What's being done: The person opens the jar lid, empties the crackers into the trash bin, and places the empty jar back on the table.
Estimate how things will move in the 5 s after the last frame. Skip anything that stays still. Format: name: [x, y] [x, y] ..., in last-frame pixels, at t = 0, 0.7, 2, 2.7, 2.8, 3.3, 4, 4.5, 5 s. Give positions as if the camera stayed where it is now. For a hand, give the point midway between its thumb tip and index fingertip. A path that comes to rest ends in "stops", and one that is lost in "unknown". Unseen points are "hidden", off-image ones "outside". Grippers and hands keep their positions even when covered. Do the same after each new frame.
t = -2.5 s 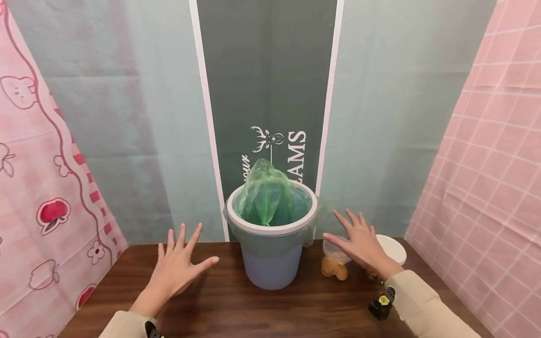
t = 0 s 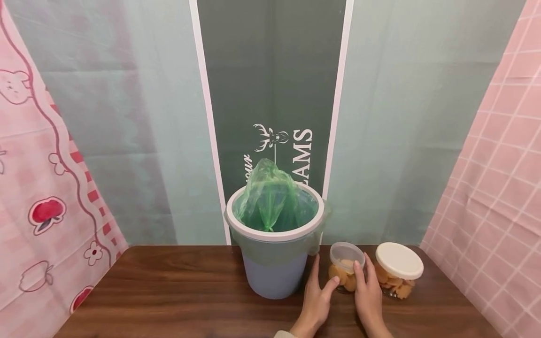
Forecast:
small clear cracker jar: [344, 271] [344, 275] [342, 286] [340, 292] [340, 292] [336, 297] [332, 303] [326, 305] [318, 308]
translucent round jar lid: [347, 254] [347, 258] [344, 267] [341, 274] [341, 274] [338, 279] [332, 283] [328, 286] [319, 288]
left hand: [334, 268] [341, 269] [337, 275] [334, 281] [334, 281] [331, 288] [325, 293] [320, 296] [311, 299]
right hand: [370, 260] [370, 265] [367, 274] [364, 279] [364, 280] [361, 285] [355, 290] [349, 291] [337, 292]

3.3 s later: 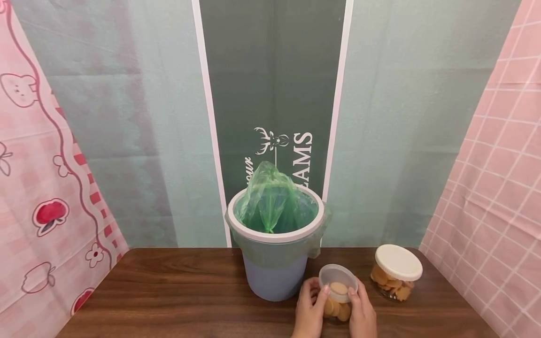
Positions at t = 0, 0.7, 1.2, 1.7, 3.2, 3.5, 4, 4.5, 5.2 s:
small clear cracker jar: [336, 299] [332, 304] [327, 306] [319, 309] [285, 314] [285, 314] [282, 316] stops
translucent round jar lid: [338, 280] [333, 284] [328, 288] [319, 289] [285, 294] [285, 295] [283, 297] stops
left hand: [331, 289] [325, 294] [320, 297] [311, 300] [276, 304] [276, 303] [275, 300] [281, 302] [282, 303]
right hand: [361, 286] [355, 291] [349, 292] [337, 293] [300, 302] [292, 310] [287, 315] stops

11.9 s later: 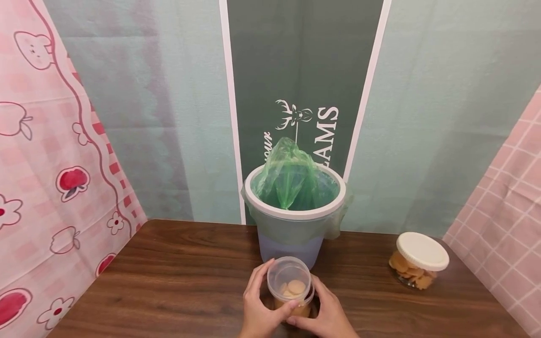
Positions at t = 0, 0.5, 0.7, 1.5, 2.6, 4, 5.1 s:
translucent round jar lid: [289, 277] [268, 271] [261, 267] [245, 257] [243, 262] [248, 266] [248, 267]
left hand: [291, 281] [271, 275] [264, 272] [246, 260] [245, 263] [250, 272] [250, 272]

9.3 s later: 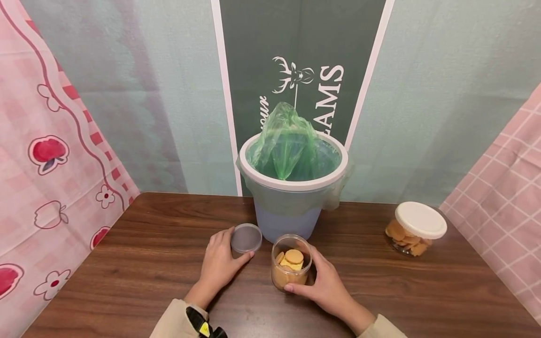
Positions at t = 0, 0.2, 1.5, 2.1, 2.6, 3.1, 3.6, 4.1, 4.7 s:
left hand: [246, 242] [246, 242] [247, 241] [246, 238] [243, 231] [239, 209] [230, 182] [232, 158] [248, 162]

